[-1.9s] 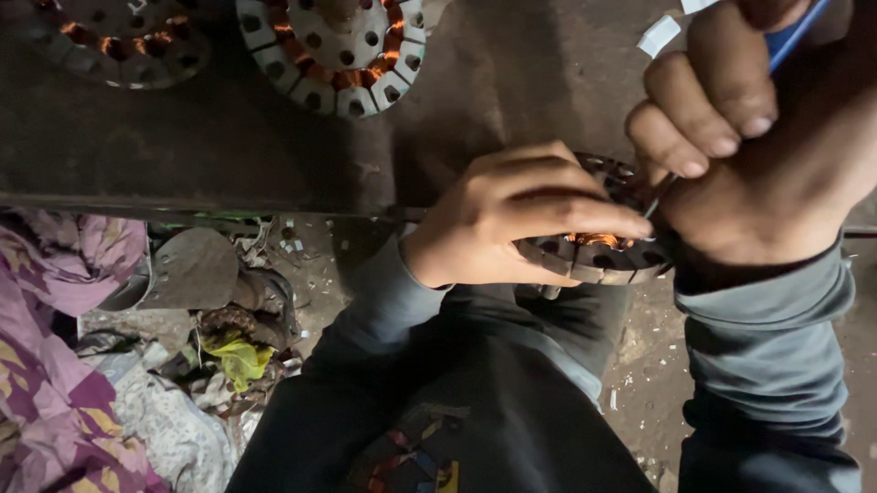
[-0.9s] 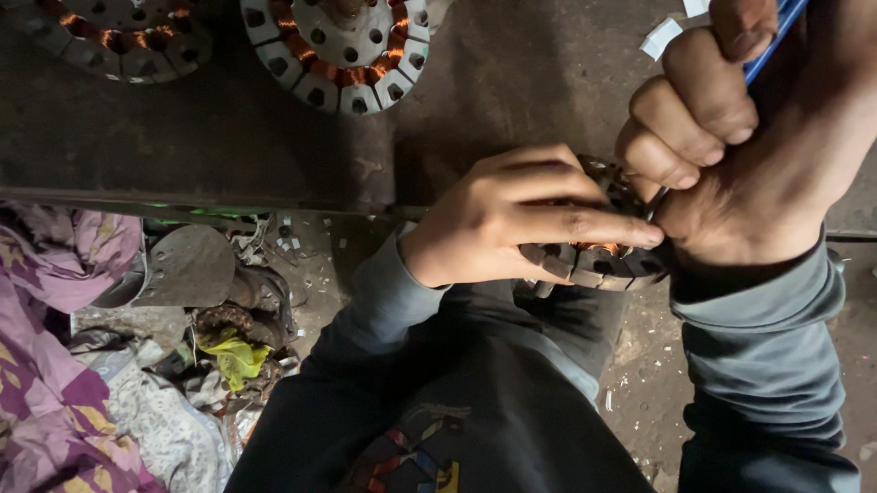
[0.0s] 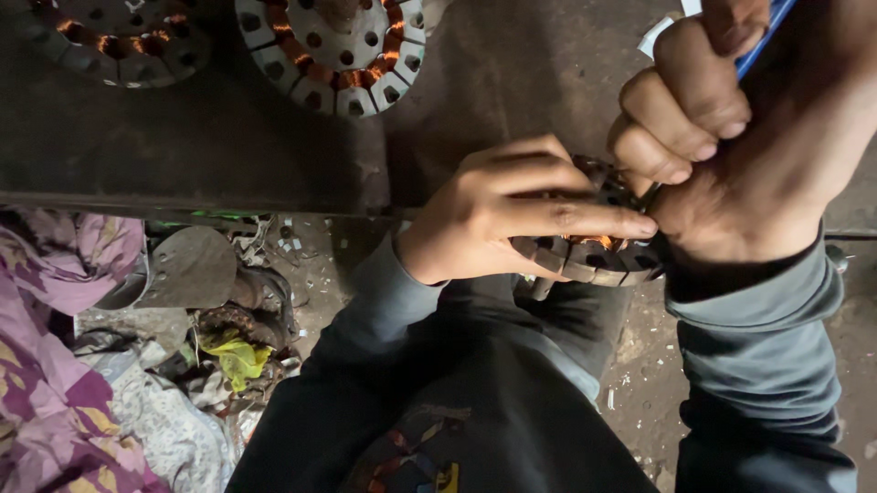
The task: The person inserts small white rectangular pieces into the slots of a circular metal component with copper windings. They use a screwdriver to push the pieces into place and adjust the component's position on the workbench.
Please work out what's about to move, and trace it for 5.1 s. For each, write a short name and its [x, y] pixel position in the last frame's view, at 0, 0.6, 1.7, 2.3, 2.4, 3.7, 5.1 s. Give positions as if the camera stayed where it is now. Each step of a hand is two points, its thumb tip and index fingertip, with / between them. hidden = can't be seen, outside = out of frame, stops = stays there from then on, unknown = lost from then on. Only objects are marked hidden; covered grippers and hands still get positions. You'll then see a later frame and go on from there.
circular metal stator with copper windings and shaft: [589, 230] [586, 230] [617, 176] [634, 134] [640, 135] [672, 164] [678, 182]
blue-handled screwdriver: [737, 75] [739, 73] hidden [807, 86] stops
small white rectangular piece: hidden hidden [634, 199] hidden hidden [870, 91] [706, 247]
left hand: [602, 260]/[639, 227] [603, 272]/[634, 225] [623, 219]/[644, 134] [639, 160]/[657, 88] [643, 155]/[665, 74] [666, 196]/[692, 104] [624, 179]/[677, 169]
right hand: outside/[752, 89] outside/[750, 95] outside [727, 175]/[740, 146] [714, 170]/[721, 143] outside [712, 250]/[733, 249]

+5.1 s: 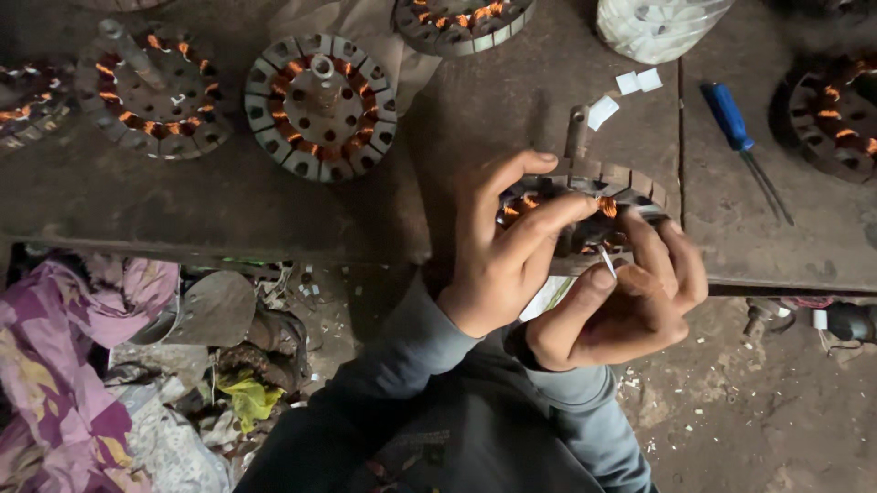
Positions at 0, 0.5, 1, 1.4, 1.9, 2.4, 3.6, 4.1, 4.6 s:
circular metal stator with copper windings and shaft: [586, 212] [572, 219] [566, 232] [560, 229] [567, 224] [558, 218] [556, 217] [557, 211] [571, 217]
small white rectangular piece: [608, 263] [649, 250] [616, 250] [603, 248] [597, 243] [591, 233] hidden [588, 220] hidden
left hand: [555, 214]/[586, 202] [549, 219]/[565, 199] [579, 263]/[557, 174] [561, 259]/[568, 200] [574, 251]/[567, 197] [571, 249]/[561, 194] [560, 254]/[566, 192] [567, 242]/[565, 190] [567, 261]/[585, 194]
right hand: [611, 264]/[632, 264] [654, 251]/[688, 261] [638, 266]/[638, 274] [620, 264]/[626, 270] [617, 266]/[623, 255] [613, 257]/[611, 249] [597, 245]/[588, 229] [611, 241]/[591, 233] [595, 261]/[591, 257]

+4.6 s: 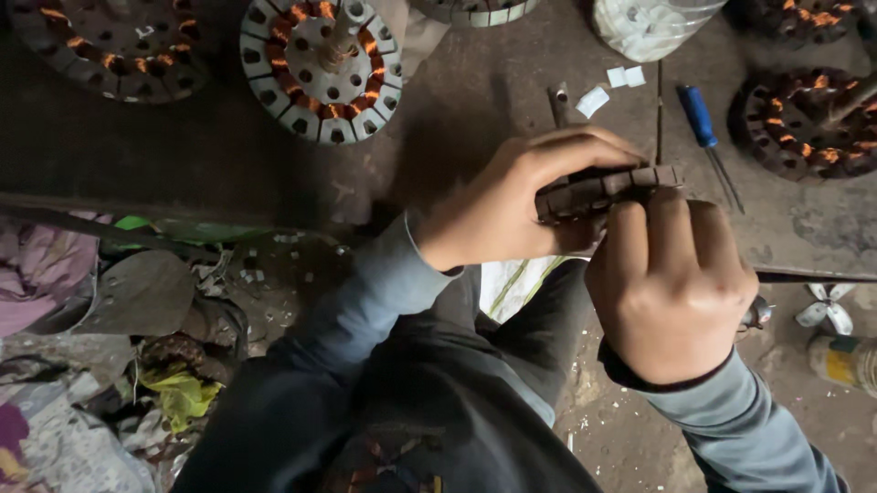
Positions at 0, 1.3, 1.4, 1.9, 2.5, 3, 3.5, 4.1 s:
circular metal stator with copper windings and shaft: [608, 192] [607, 207] [609, 206] [606, 199] [600, 196] [603, 198] [589, 217] [578, 276]
small white rectangular piece: hidden [641, 222] [642, 220] [642, 210] hidden hidden [610, 227] [591, 274]
left hand: [596, 236]/[630, 169] [620, 232]/[617, 187] [620, 232]/[617, 187] [613, 224]/[607, 185] [599, 230]/[610, 173] [595, 232]/[601, 180] [597, 249]/[589, 190] [564, 298]/[578, 259]
right hand: [630, 234]/[635, 227] [656, 228]/[669, 242] [658, 225]/[672, 242] [662, 236]/[659, 221] [652, 231]/[639, 211] [659, 246]/[637, 213] [637, 231]/[673, 218] [580, 302]/[625, 257]

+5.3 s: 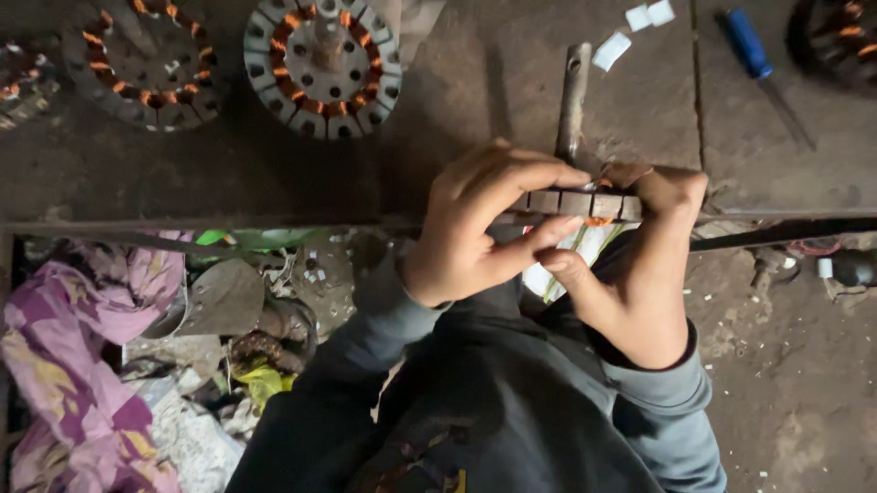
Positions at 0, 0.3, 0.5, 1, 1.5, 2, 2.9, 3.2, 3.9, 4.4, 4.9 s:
circular metal stator with copper windings and shaft: [575, 204] [578, 211] [584, 209] [584, 212] [565, 206] [559, 163] [604, 182] [617, 200] [617, 210] [561, 158] [552, 151]
blue-handled screwdriver: [761, 71] [761, 71] [761, 71] [761, 71] [768, 48] [786, 61] [627, 258] [647, 268] [640, 265] [760, 304] [777, 132]
left hand: [574, 227]/[575, 180] [583, 242]/[600, 193] [575, 247]/[580, 161] [572, 261]/[568, 197] [566, 252]/[556, 188] [561, 184]/[541, 126] [598, 212]/[601, 170] [609, 232]/[624, 190] [610, 247]/[622, 196] [571, 189]/[572, 110] [563, 188]/[566, 103]
right hand: [542, 252]/[628, 179] [534, 258]/[630, 185] [541, 256]/[640, 187] [784, 117]/[733, 67] [789, 116]/[728, 89] [793, 150]/[792, 71] [638, 317]/[641, 240] [649, 286]/[661, 254] [653, 283]/[659, 252] [749, 322]/[758, 320] [845, 108]/[810, 112]

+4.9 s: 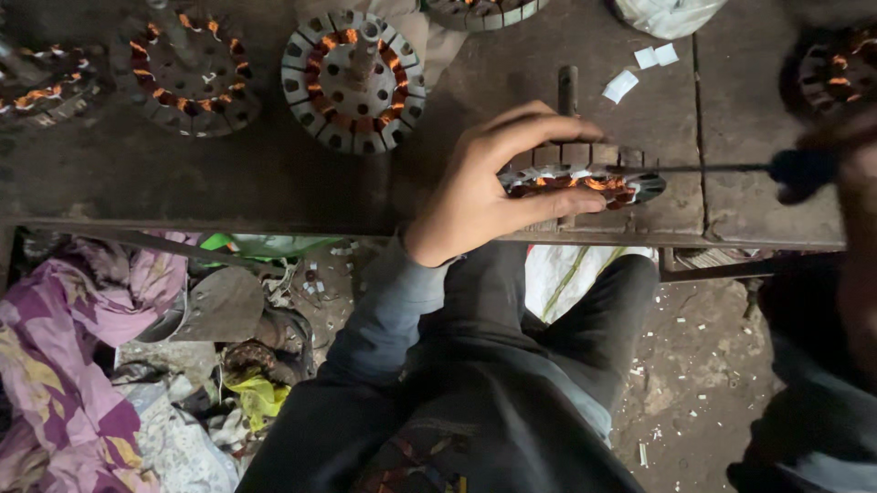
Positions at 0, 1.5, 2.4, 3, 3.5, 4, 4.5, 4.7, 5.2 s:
circular metal stator with copper windings and shaft: [581, 177] [579, 175] [563, 173] [544, 172] [544, 177] [548, 191] [533, 178] [534, 173] [523, 176]
blue-handled screwdriver: [774, 168] [725, 196] [788, 142] hidden hidden hidden hidden hidden [730, 106]
small white rectangular piece: hidden hidden hidden hidden hidden [638, 93] [655, 102] [662, 106] [625, 140]
small white rectangular piece: hidden hidden hidden hidden hidden hidden [665, 109] [675, 142] [642, 116]
left hand: [590, 210]/[594, 134] [596, 202]/[594, 146] [582, 193]/[573, 148] [553, 189]/[530, 144] [552, 194]/[539, 157] [542, 208]/[540, 158] [529, 192]/[519, 138] [526, 182]/[510, 127] [516, 187]/[503, 144]
right hand: [834, 147]/[801, 152] [729, 168]/[748, 149] [835, 133]/[857, 109] outside [730, 110]/[722, 87] [660, 103]/[641, 70] [701, 115]/[688, 66] [704, 134]/[697, 89] [688, 158]/[671, 117]

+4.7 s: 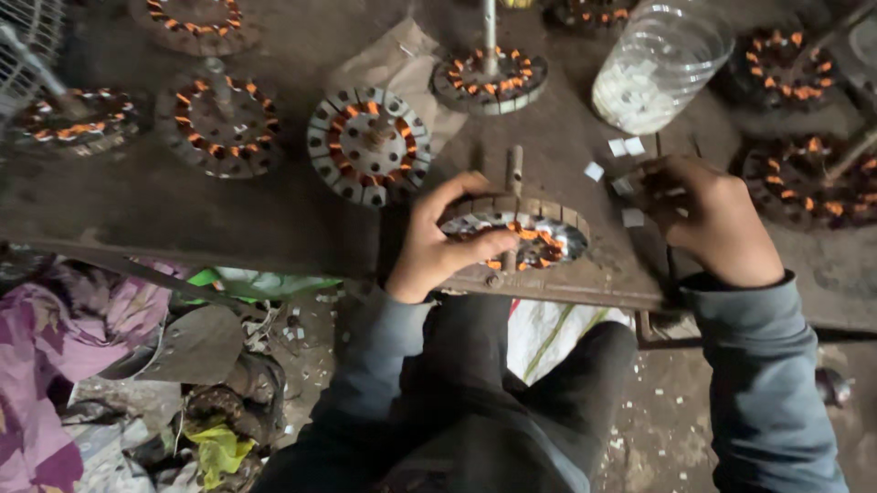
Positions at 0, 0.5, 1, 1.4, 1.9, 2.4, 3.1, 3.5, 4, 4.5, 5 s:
circular metal stator with copper windings and shaft: [515, 233] [506, 235] [513, 239] [517, 242] [522, 237] [527, 234] [532, 240] [536, 241] [546, 239] [534, 241] [530, 243]
small white rectangular piece: [621, 186] [591, 212] [549, 247] [547, 249] [549, 240] [557, 240] [558, 249] stops
small white rectangular piece: [632, 216] [605, 193] stops
left hand: [509, 241]/[496, 194] [500, 244]/[490, 206] [529, 259]/[513, 218] [527, 260]/[496, 213] [519, 251]/[526, 231] [516, 254]/[531, 238] [524, 264]/[538, 248] [520, 266]/[540, 251] [538, 265]/[552, 249] [548, 263]/[531, 213] [543, 262]/[530, 222]
right hand: [655, 212]/[648, 175] [643, 230]/[628, 196] [565, 255]/[579, 253] [566, 255]/[568, 257] [565, 248]/[572, 250] [567, 248]/[581, 250] [570, 260]/[572, 265] [576, 272]/[569, 257] [576, 257]/[574, 249] [572, 248]/[589, 257] [570, 256]/[574, 264]

